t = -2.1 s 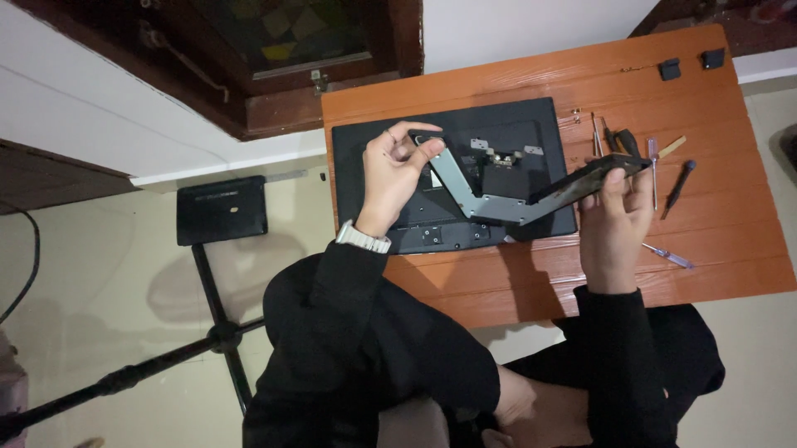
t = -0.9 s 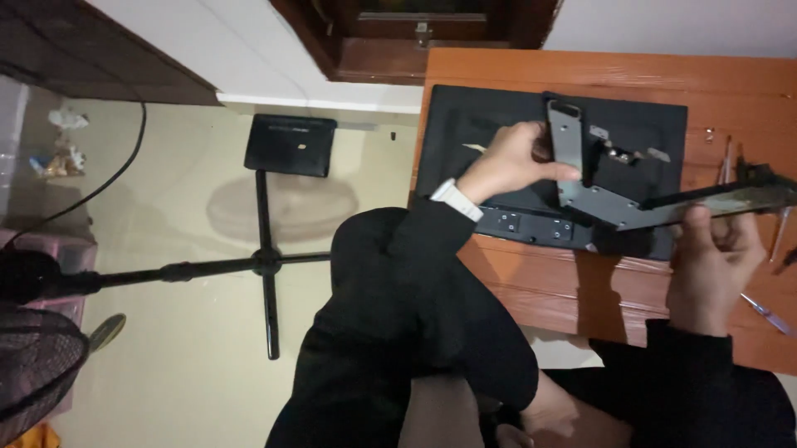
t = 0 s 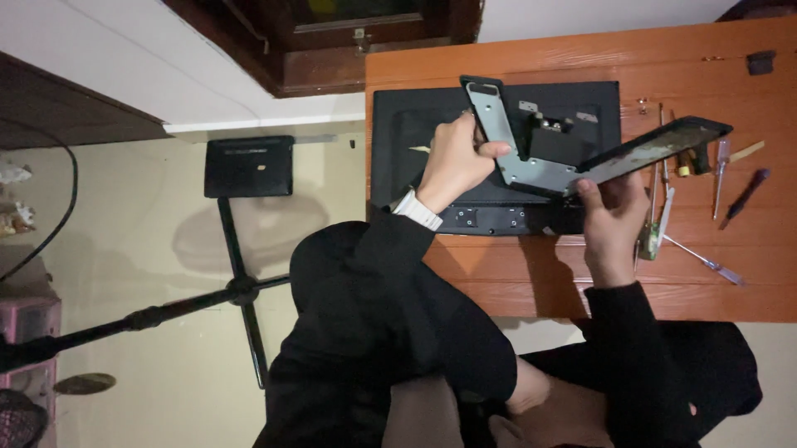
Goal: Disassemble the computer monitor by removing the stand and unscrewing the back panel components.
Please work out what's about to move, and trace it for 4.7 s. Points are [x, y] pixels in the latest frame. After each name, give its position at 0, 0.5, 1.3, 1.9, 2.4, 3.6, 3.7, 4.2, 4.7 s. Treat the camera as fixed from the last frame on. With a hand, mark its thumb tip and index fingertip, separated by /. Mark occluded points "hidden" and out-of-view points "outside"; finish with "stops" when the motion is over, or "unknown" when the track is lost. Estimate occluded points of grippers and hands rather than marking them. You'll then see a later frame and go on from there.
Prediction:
V-shaped metal monitor stand: [543, 175] [543, 171] [545, 173] [551, 172] [550, 168] [559, 168] stops
left hand: [506, 142]/[477, 147] [516, 144]/[480, 127] [518, 165]/[493, 140] [524, 169]/[500, 152] [531, 172]/[498, 132] [559, 184]/[500, 123] [566, 170]/[500, 111] [517, 119]/[488, 100] [501, 122]/[482, 109]
right hand: [581, 179]/[600, 167] [578, 180]/[611, 158] [632, 202]/[659, 179] [573, 189]/[635, 157] [562, 184]/[636, 154] [555, 184]/[612, 170] [552, 184]/[617, 166] [739, 194]/[736, 191] [748, 218]/[753, 211]

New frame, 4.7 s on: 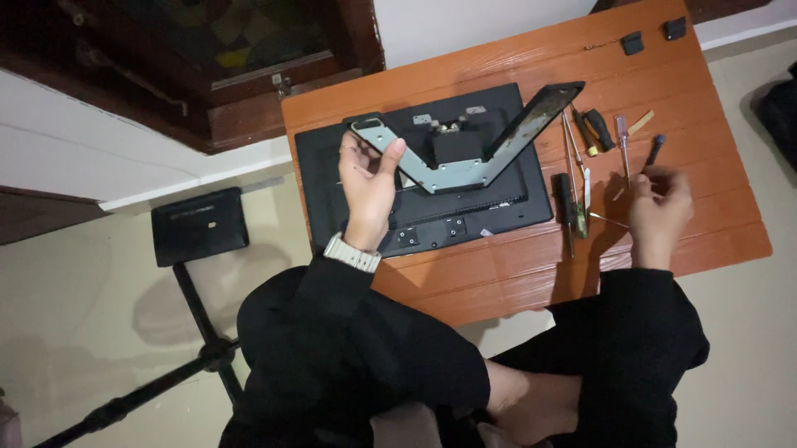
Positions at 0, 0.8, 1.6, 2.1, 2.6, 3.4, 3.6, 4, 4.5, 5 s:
V-shaped metal monitor stand: [458, 175] [446, 181] [441, 178] [447, 178] [448, 178] [437, 180] stops
screwdriver with clear purple handle: [624, 149] [620, 153] [638, 150] [632, 147] [608, 161] [601, 157] [610, 152] [630, 173] [607, 182] [614, 190]
left hand: [399, 141]/[379, 133] [358, 133]/[344, 122] [316, 120]/[334, 122] [325, 119]/[339, 123] [329, 121]/[337, 124] [313, 122]/[325, 133] [312, 121]/[325, 125] [309, 122]/[324, 131] [308, 119]/[326, 127] [313, 123]/[324, 125]
right hand: [642, 179]/[644, 172] [624, 181]/[636, 181] [657, 186]/[660, 183] [650, 173]/[659, 159] [631, 177]/[635, 164] [630, 176]/[632, 167] [648, 168]/[648, 161] [678, 189]/[672, 175] [683, 193]/[680, 191] [677, 183]/[679, 183]

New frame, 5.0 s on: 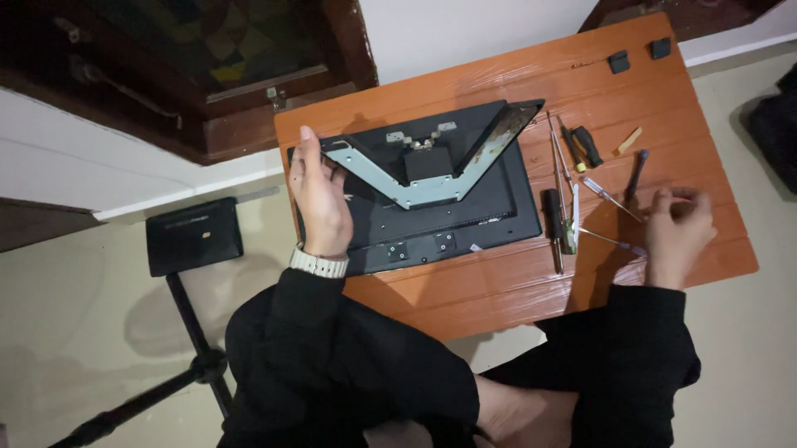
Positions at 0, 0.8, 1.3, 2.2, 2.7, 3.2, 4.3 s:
bunch of small screws: [584, 65] [584, 65] hidden hidden hidden [608, 74] hidden
left hand: [306, 136]/[318, 137] [272, 139]/[281, 132] [263, 135]/[272, 133] [267, 128]/[281, 127] [272, 131]/[285, 125] [277, 133]/[289, 126] [290, 127]/[298, 124]
right hand: [668, 195]/[669, 195] [623, 152]/[624, 140] [608, 69]/[609, 60] [578, 76]/[578, 70] [582, 81]/[580, 75] [605, 74]/[616, 74] [506, 259]/[510, 251]

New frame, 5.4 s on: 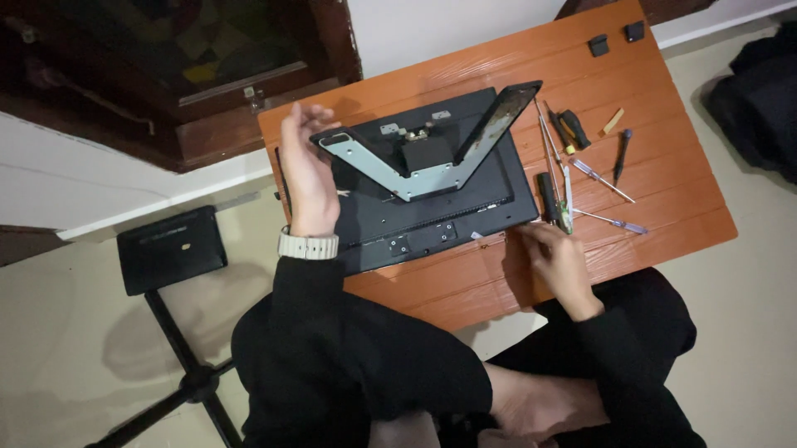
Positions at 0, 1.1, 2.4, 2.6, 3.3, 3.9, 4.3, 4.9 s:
V-shaped metal monitor stand: [432, 180] [431, 173] [402, 179] [403, 179] [411, 186] [421, 188] [416, 180] [412, 176]
left hand: [296, 108]/[315, 108] [306, 103]/[338, 115] [269, 154]/[282, 154] [276, 148]/[293, 145] [293, 133]/[303, 130] [305, 119]/[316, 118] [301, 115]/[316, 113] [384, 196]/[346, 162]
right hand: [522, 237]/[515, 230] [512, 255]/[484, 239] [510, 217]/[501, 198] [504, 180]/[505, 158] [461, 172]/[462, 157] [466, 174]/[471, 161] [466, 166]/[473, 148] [431, 193]/[452, 165]

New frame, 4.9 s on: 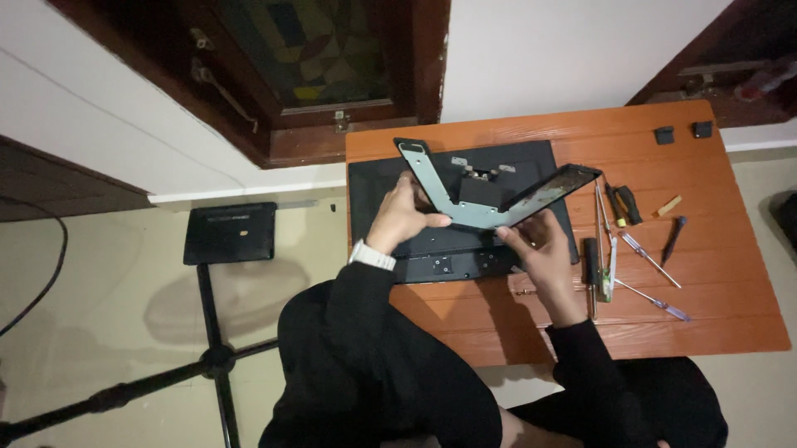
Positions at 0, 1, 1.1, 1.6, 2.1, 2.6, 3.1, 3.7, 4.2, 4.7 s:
V-shaped metal monitor stand: [474, 215] [479, 211] [479, 212] [472, 218] [479, 231] [473, 237] [467, 237] [453, 237] stops
left hand: [450, 225]/[422, 189] [461, 215]/[436, 196] [462, 216]/[434, 193] [469, 199]/[385, 160] [527, 251]/[521, 201] [519, 235]/[505, 197] [513, 234]/[503, 196] [497, 240]/[492, 204] [501, 242]/[496, 206] [506, 239]/[498, 206]
right hand: [494, 231]/[518, 211] [499, 220]/[519, 221] [499, 223]/[520, 224] [570, 231]/[571, 212] [609, 301]/[618, 310] [642, 293]/[647, 286] [654, 301]/[664, 294] [540, 318]/[540, 301] [543, 318]/[544, 308] [550, 319]/[549, 305]

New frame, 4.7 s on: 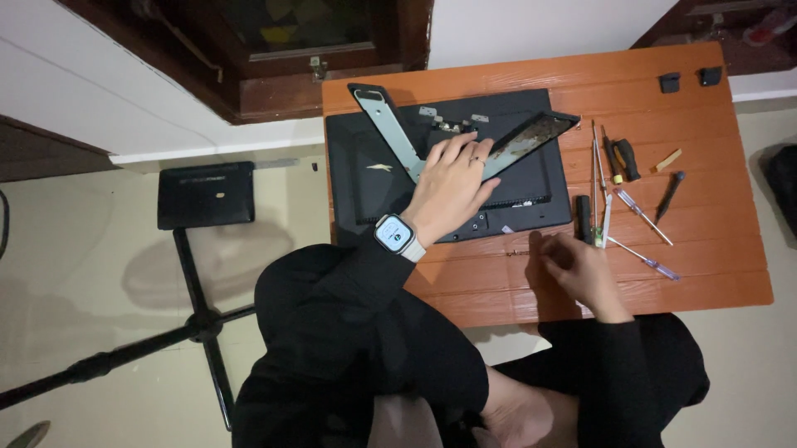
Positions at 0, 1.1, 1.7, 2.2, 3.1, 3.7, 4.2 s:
single small screw: hidden hidden hidden [542, 237] [547, 229] [572, 225] [572, 153]
left hand: [499, 177]/[491, 141] [502, 205]/[494, 157] [511, 192]/[500, 139] [512, 183]/[501, 136] [517, 181]/[502, 140] [526, 169]/[523, 131] [555, 139]/[559, 129]
right hand: [540, 265]/[540, 251] [534, 251]/[539, 242] [527, 241]/[532, 237] [540, 242]/[545, 234] [544, 232]/[559, 226] [576, 226]/[581, 224] [572, 153]/[579, 151]

